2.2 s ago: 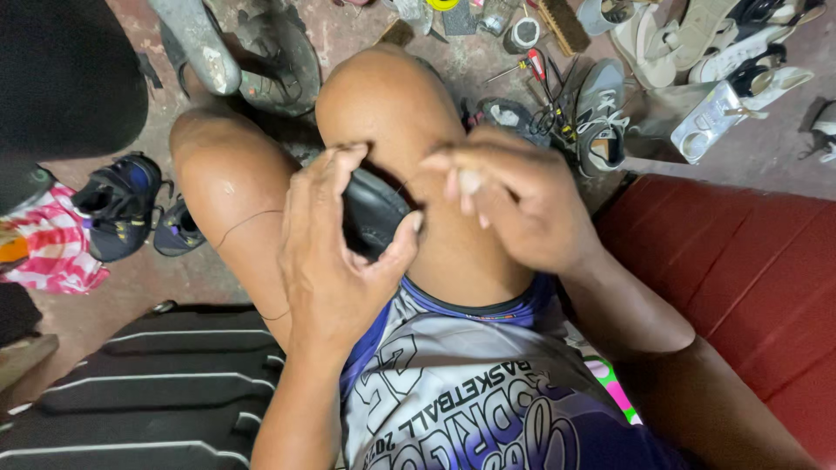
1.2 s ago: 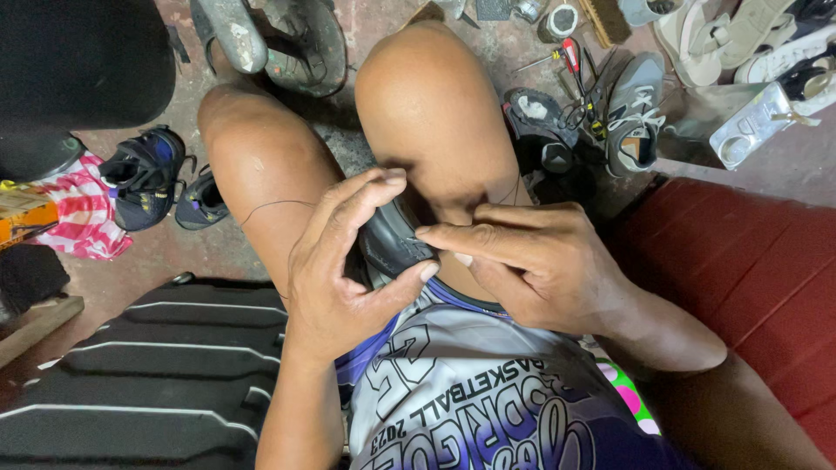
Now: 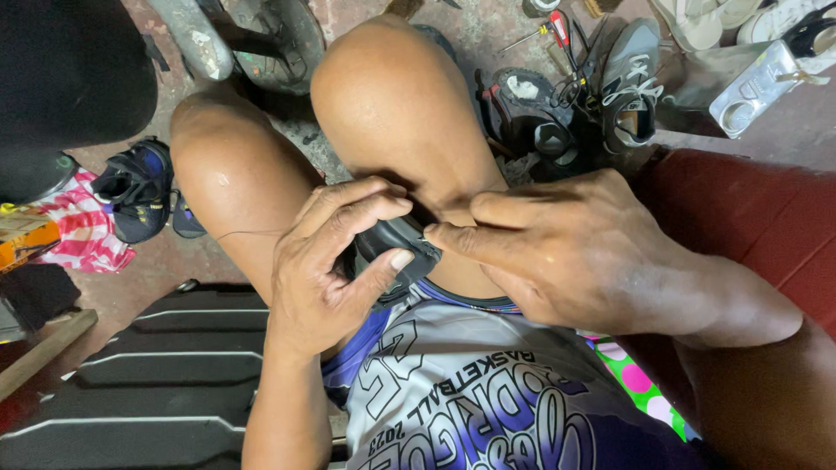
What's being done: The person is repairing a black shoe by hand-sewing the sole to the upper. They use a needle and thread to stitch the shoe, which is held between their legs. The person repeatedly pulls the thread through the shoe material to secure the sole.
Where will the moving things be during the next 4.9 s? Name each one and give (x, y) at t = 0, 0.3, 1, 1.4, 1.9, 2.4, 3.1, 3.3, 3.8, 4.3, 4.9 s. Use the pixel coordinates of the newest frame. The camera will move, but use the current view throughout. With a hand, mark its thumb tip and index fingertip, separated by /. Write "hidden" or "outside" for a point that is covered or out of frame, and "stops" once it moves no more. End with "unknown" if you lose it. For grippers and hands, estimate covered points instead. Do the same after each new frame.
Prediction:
black strap shoe: (395, 251) (397, 239) (353, 262) (378, 269) (371, 234) (398, 224) (387, 211) (386, 209) (385, 212) (390, 205) (388, 205)
sewing awl with brass-colored handle: (436, 239) (440, 230) (452, 237) (558, 237) (538, 221) (518, 182) (481, 209) (476, 212) (476, 209) (476, 207) (486, 197)
black thread: (242, 234) (242, 234) (242, 234) (202, 302) (240, 321) (272, 309) (495, 234) (491, 235) (483, 238) (392, 260) (283, 287)
left hand: (410, 256)/(395, 204) (419, 243)/(403, 196) (399, 270)/(359, 193) (341, 287)/(326, 283) (363, 263)/(377, 251) (412, 254)/(431, 245) (404, 253)/(403, 265) (405, 248)/(406, 264) (412, 244)/(416, 258) (392, 245)/(389, 249) (372, 247)/(383, 247)
right hand: (495, 260)/(440, 228) (492, 238)/(438, 219) (467, 235)/(460, 223) (529, 236)/(521, 223) (513, 222)/(500, 213) (499, 196)/(484, 185) (501, 221)/(492, 217) (513, 223)/(493, 223) (493, 220)/(476, 216) (501, 214)/(485, 205) (471, 209)/(530, 198)

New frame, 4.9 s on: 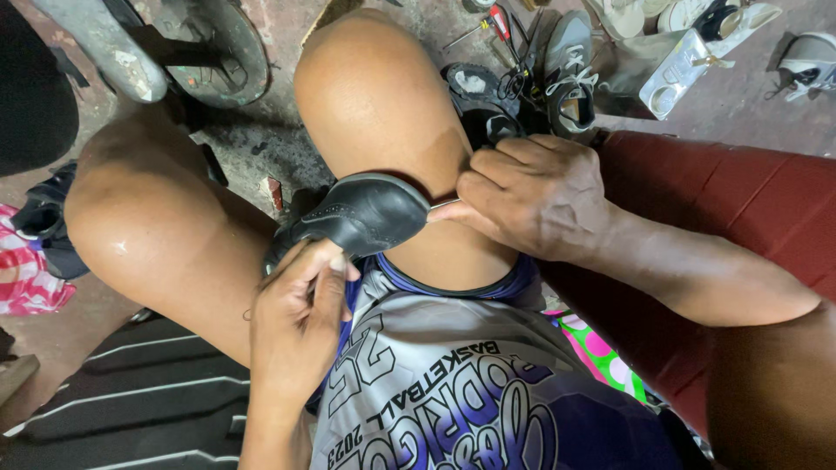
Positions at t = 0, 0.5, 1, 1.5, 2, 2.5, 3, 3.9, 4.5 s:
black strap shoe: (353, 219) (312, 236) (312, 236) (312, 236) (312, 236) (312, 236) (354, 237) (342, 255) (345, 252)
sewing awl with brass-colored handle: (451, 202) (471, 192) (510, 198) (513, 190) (495, 205) (519, 170) hidden hidden hidden
black thread: (249, 313) (346, 267) (455, 213) (475, 205) (434, 216) (459, 207) hidden hidden hidden
left hand: (341, 261)/(353, 259) (279, 273)/(246, 249) (439, 258)/(427, 224) (456, 229)/(452, 199) (422, 202)/(415, 181) (434, 263)/(436, 213) (473, 235)/(523, 165) (530, 240)/(525, 115) (520, 225)/(492, 94)
right hand: (438, 215)/(494, 201) (450, 218)/(511, 187) (476, 230)/(546, 191) (481, 228)/(550, 188) (445, 273)/(440, 202) (482, 179)/(488, 182) (588, 181)/(574, 182) outside (507, 211)/(484, 183)

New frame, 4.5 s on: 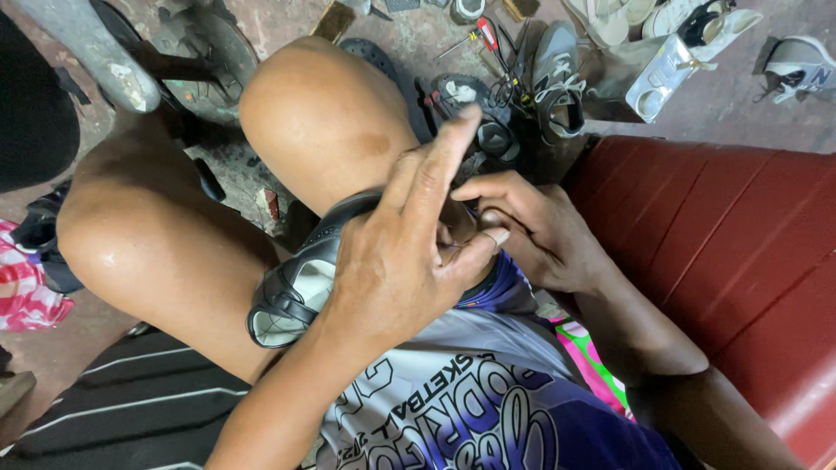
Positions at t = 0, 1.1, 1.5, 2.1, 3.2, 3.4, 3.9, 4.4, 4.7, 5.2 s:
black strap shoe: (320, 264) (374, 249) (344, 261) (416, 198) (435, 192) (445, 183) (551, 98) (627, 45) (639, 67) (591, 110)
sewing awl with brass-colored handle: hidden (484, 185) (502, 187) (582, 157) (576, 143) (587, 133) hidden hidden hidden outside
black thread: hidden (305, 308) (286, 309) (206, 350) (244, 218) (291, 200) (302, 159) (461, 92) (607, 31) (411, 175)
left hand: (499, 236)/(465, 110) (337, 348)/(302, 329) (312, 339)/(297, 332) outside/(99, 454) outside/(11, 313) (244, 220)/(209, 143) (140, 205)/(128, 234) (198, 178)/(164, 150) (324, 177)/(335, 176) (234, 189)/(183, 162)
right hand: (492, 221)/(469, 193) (442, 203)/(436, 147) (449, 189)/(446, 133) (520, 154)/(526, 102) (532, 142)/(539, 85) (547, 137)/(549, 78) (703, 51)/outside (800, 14)/outside outside (772, 46)/outside

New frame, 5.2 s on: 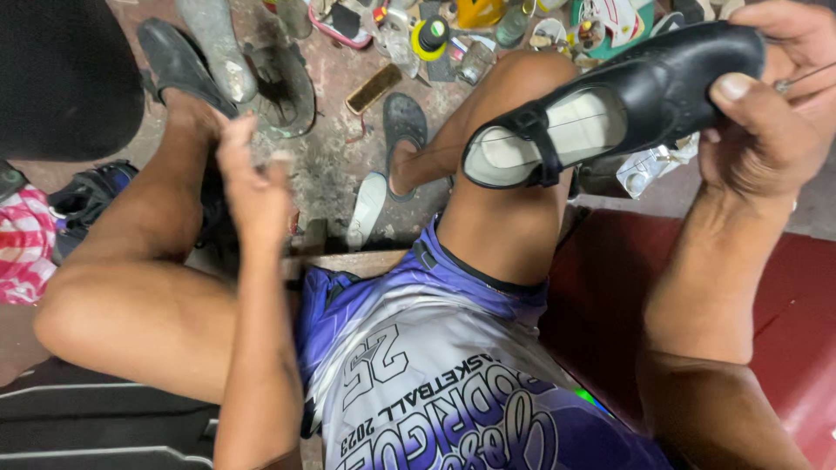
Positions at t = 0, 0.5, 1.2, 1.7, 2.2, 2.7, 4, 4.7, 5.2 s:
black strap shoe: (611, 110) (468, 170) (404, 192) (408, 191) (397, 190) (401, 189) (409, 180) (388, 182) (399, 204)
sewing awl with brass-colored handle: (784, 86) (638, 134) (486, 185) (480, 183) (468, 177) (474, 180) (477, 170) (452, 227) (527, 174)
black thread: (438, 180) (408, 188) (346, 204) (296, 225) (322, 209) (288, 205) (297, 193) (364, 168) (452, 175)
left hand: (280, 160)/(250, 122) (444, 204)/(431, 195) (357, 229)/(327, 209) (247, 238)/(242, 266) (276, 226)/(259, 197) (316, 230)/(291, 269) (418, 219)/(361, 153) (401, 197)/(363, 137) (388, 203)/(377, 156)
right hand: (732, 87)/(748, 46) (510, 167)/(514, 121) (438, 196)/(432, 147) (433, 197)/(426, 146) (422, 196)/(414, 143) (429, 196)/(421, 145) (443, 175)/(447, 166) (452, 254)/(436, 208) (484, 178)/(481, 169)

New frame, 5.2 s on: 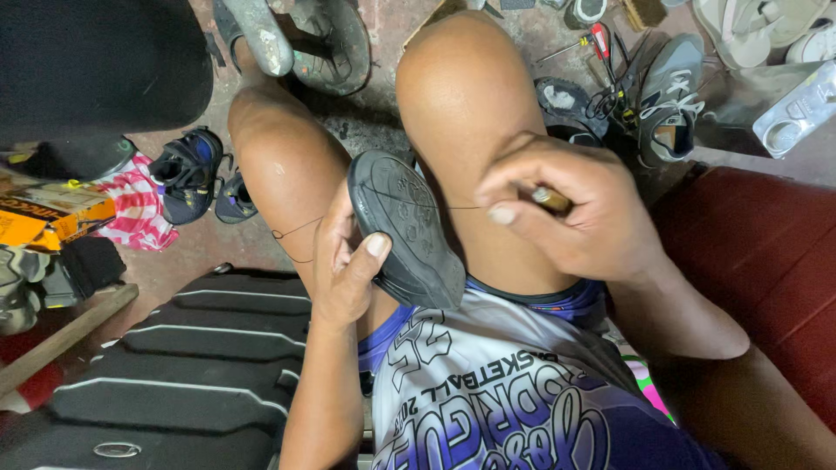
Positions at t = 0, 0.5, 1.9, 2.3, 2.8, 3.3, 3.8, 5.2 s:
sewing awl with brass-colored handle: (549, 198) hidden (494, 207) (475, 208) (491, 218) (523, 204) (563, 184) (483, 187)
black thread: (451, 208) (484, 202) (316, 217) (321, 218) stops
left hand: (381, 242)/(381, 169) (417, 246)/(383, 170) (393, 249)/(376, 234) (396, 252)/(385, 243) (398, 254)/(387, 243) (402, 247)/(394, 233) (403, 245)/(398, 232) (416, 246)/(389, 265)
right hand: (492, 206)/(489, 193) (574, 169)/(571, 168) (447, 240)/(452, 207) (445, 216)/(445, 206) (469, 224)/(437, 188) (480, 207)/(470, 186) (511, 187)/(511, 191) (431, 207)/(444, 189)

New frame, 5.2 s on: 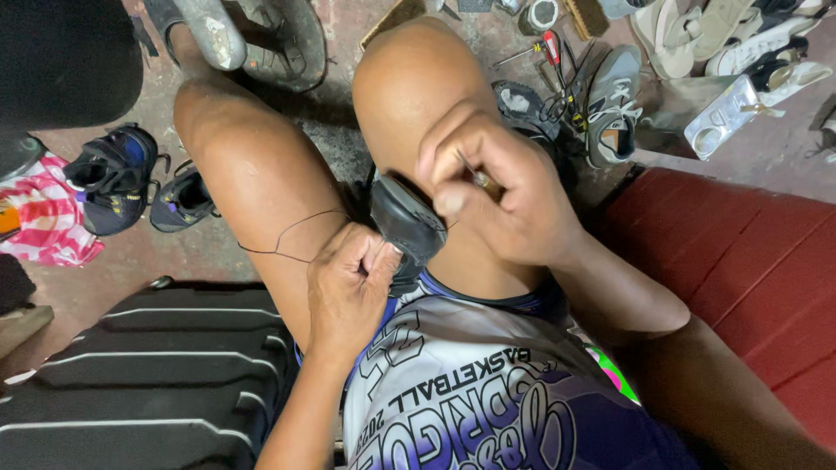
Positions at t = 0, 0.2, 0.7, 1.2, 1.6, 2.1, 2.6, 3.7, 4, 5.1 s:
black strap shoe: (408, 225) (408, 225) (402, 223) (402, 238) (403, 239) (409, 225) (401, 210) (381, 201) (377, 201) (354, 187)
sewing awl with brass-colored handle: (483, 180) (474, 216) (477, 207) (488, 207) (497, 206) (505, 202) (540, 178) (416, 223) (418, 223) (465, 201)
black thread: (298, 222) (294, 226) (282, 221) (275, 236) (266, 245) (256, 280) (242, 307) (216, 256) stops
left hand: (398, 244)/(370, 265) (400, 244)/(371, 264) (393, 247)/(372, 261) (366, 270)/(363, 284) (278, 289)/(223, 265) (387, 267)/(342, 217) (385, 201)/(383, 158) (364, 207)/(372, 156) (367, 204)/(372, 151) (445, 203)/(415, 159)
right hand: (432, 201)/(440, 183) (438, 259)/(440, 200) (473, 162)/(472, 189) (485, 128)/(489, 158) (493, 131)/(493, 161) (498, 137)/(497, 164) (583, 127)/(526, 120) (426, 229)/(402, 208) (432, 227)/(404, 207) (498, 210)/(470, 190)

